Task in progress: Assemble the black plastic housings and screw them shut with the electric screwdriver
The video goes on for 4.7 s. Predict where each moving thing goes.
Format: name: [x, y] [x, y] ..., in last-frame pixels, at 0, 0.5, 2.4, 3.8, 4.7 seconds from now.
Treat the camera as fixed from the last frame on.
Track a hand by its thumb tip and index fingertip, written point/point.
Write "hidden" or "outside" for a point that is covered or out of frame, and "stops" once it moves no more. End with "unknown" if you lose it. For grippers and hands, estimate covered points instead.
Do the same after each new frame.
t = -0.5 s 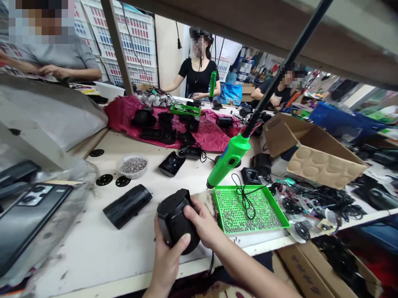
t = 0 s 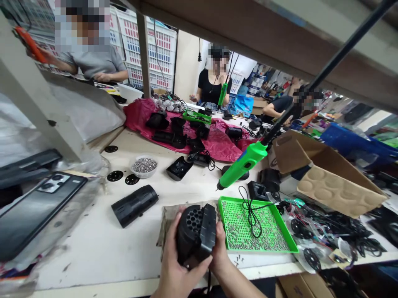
black plastic housing with cord: [196, 233] [189, 229] [189, 220] [194, 229] [186, 223]
green electric screwdriver: [243, 166] [243, 166] [243, 166] [243, 166] [282, 182]
left hand: [203, 246]/[177, 216] [201, 236]/[178, 208] [195, 233]/[183, 206] unknown
right hand: [217, 220]/[193, 212] [206, 209]/[194, 200] [208, 199]/[193, 201] [204, 196]/[197, 199] [264, 191]/[246, 176]

